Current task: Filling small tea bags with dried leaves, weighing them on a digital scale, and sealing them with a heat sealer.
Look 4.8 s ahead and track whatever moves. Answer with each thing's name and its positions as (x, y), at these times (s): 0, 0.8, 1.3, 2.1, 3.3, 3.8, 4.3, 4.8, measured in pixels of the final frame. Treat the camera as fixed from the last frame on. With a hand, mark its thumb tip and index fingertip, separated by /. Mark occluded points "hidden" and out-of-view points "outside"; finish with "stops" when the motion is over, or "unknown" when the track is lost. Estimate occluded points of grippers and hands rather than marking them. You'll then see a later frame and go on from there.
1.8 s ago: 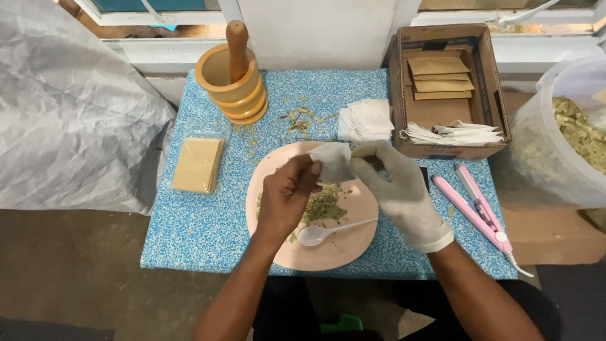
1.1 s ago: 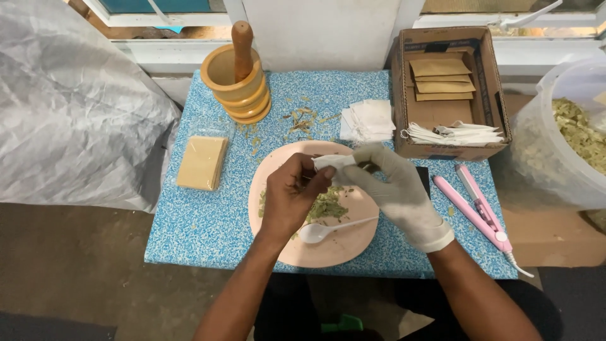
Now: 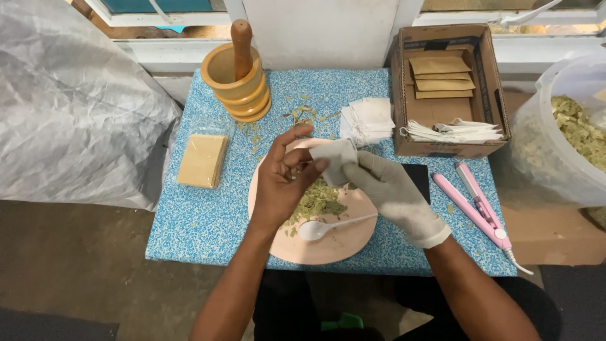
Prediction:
filled white tea bag: (334, 160) (340, 150) (337, 155) (346, 162) (336, 152) (350, 158) (415, 171) (409, 180)
left hand: (323, 164)/(308, 132) (328, 159)/(325, 137) (319, 158)/(321, 152) (333, 166)/(325, 149) (325, 161)/(315, 123) (342, 165)/(341, 147) (253, 187)/(249, 173) (248, 189)/(243, 173)
right hand: (343, 164)/(335, 163) (353, 159)/(351, 153) (344, 158)/(346, 156) (338, 162)/(341, 164) (353, 162)/(353, 156) (363, 172)/(362, 162) (434, 180)/(435, 177) (439, 182)/(435, 172)

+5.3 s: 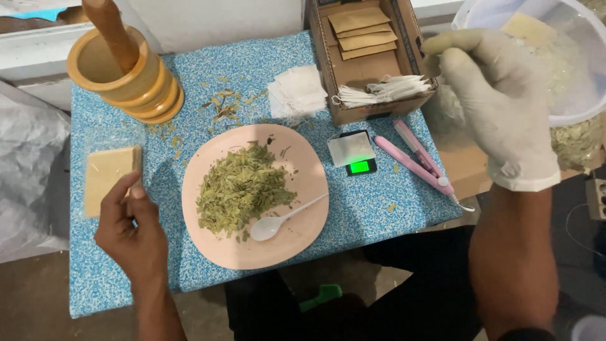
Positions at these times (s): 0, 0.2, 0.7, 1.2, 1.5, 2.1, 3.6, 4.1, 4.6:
filled white tea bag: (350, 149) (350, 149) (350, 149) (350, 149) (350, 149) (350, 149) (373, 135) (373, 132) (371, 141)
left hand: (136, 191)/(136, 176) (146, 169)/(152, 153) (148, 133)/(161, 118) (147, 145)/(167, 124) (143, 155)/(164, 129) (142, 146)/(159, 128) (142, 140)/(158, 126) (143, 139)/(160, 125) (152, 141)/(170, 128)
right hand: (445, 54)/(427, 47) (424, 73)/(405, 71) (410, 102)/(397, 99) (399, 119)/(387, 111) (401, 121)/(389, 112) (352, 174)/(356, 145) (378, 133)/(387, 127) (386, 139)/(390, 133) (383, 152)/(388, 146)

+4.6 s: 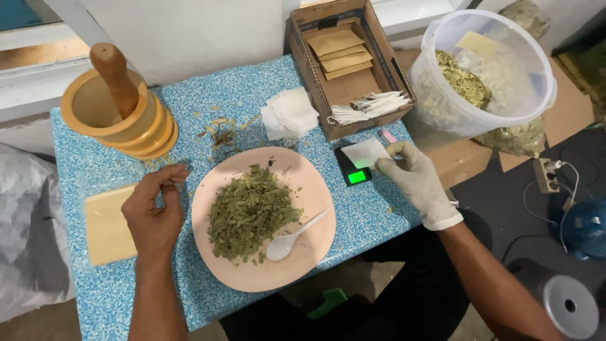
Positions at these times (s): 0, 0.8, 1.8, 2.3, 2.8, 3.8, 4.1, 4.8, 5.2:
right hand: (377, 162)/(380, 156) (384, 164)/(384, 159) (379, 160)/(378, 160) (377, 155)/(376, 153) (374, 155)/(372, 151) stops

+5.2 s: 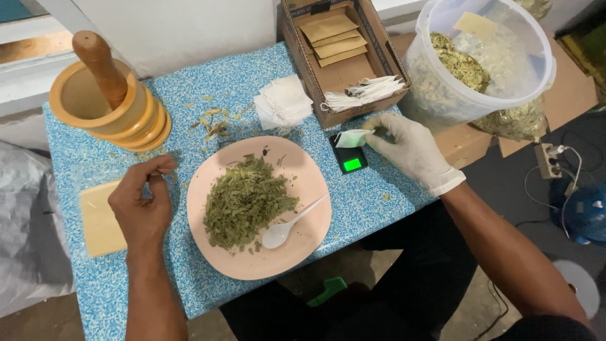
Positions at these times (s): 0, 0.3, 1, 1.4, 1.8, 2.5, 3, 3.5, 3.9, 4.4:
filled white tea bag: (353, 138) (354, 139) (353, 139) (342, 143) (291, 199) (258, 198) (280, 193) (290, 189) (304, 198) (306, 197)
pink heat sealer: (382, 123) (382, 123) (382, 123) (382, 123) (382, 123) (397, 148) (399, 166) (331, 179) (325, 180) (323, 180)
left hand: (149, 172)/(165, 156) (141, 176)/(143, 160) (142, 229)/(145, 213) (233, 227)/(234, 202) (303, 210)/(280, 183) (251, 205)/(241, 194) (274, 204)/(248, 173) (293, 201)/(272, 171) (295, 200)/(277, 170) (299, 201)/(281, 172)
right hand: (366, 138)/(364, 132) (366, 139)/(364, 133) (365, 140)/(365, 135) (350, 137)/(356, 129) (299, 188)/(290, 181) (388, 171)/(408, 154) (404, 185)/(388, 164) (339, 200)/(318, 168) (335, 196)/(314, 171) (335, 194)/(313, 173)

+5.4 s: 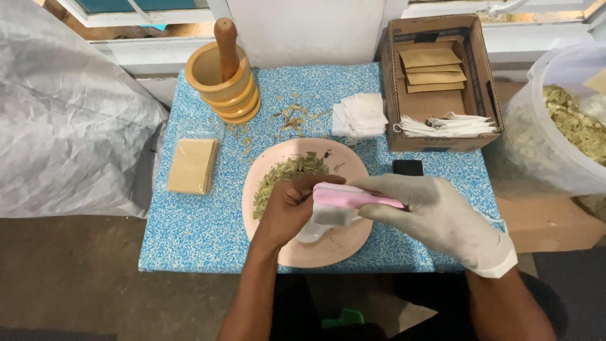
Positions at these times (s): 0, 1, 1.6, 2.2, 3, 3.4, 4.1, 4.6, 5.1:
filled white tea bag: (332, 212) (331, 196) hidden hidden (333, 181) (333, 178) stops
pink heat sealer: (359, 198) (356, 190) (357, 184) (355, 174) (359, 169) (359, 167) (358, 164) stops
left hand: (330, 191)/(342, 183) (329, 199)/(330, 174) (334, 192)/(335, 167) (331, 181)/(333, 155) (332, 181)/(327, 177) (332, 175)/(330, 168) (338, 167)/(326, 168) (335, 164)/(329, 167) (338, 167)/(326, 175)
right hand: (361, 210)/(349, 188) (361, 204)/(347, 181) (364, 201)/(350, 174) (363, 187)/(344, 158) (360, 189)/(347, 161) (359, 186)/(345, 162) (358, 179)/(353, 157) (363, 179)/(356, 157) (358, 178)/(355, 156)

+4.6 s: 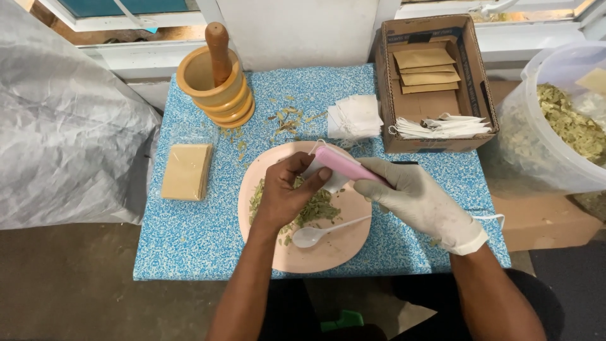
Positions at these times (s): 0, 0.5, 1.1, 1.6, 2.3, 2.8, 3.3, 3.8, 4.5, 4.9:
filled white tea bag: (331, 178) (332, 180) (332, 183) (333, 186) (312, 169) (317, 173) (328, 178) (353, 199) (329, 182) (439, 76)
pink heat sealer: (354, 169) (354, 168) (355, 172) (353, 176) (460, 182) (469, 194) (455, 192) (458, 195) (464, 199) (464, 199)
left hand: (332, 169)/(326, 171) (335, 172)/(322, 181) (331, 174)/(321, 181) (335, 177)/(328, 177) (306, 172)/(300, 180) (311, 176)/(310, 177) (322, 181)/(323, 183) (341, 205)/(341, 200) (329, 190)/(330, 177) (284, 163)/(287, 145)
right hand: (360, 184)/(353, 161) (355, 183)/(351, 160) (353, 189)/(354, 163) (354, 193)/(352, 166) (450, 199)/(459, 157) (460, 205)/(477, 179) (444, 207)/(471, 196) (378, 211)/(362, 150) (334, 177)/(323, 169) (446, 67)/(448, 59)

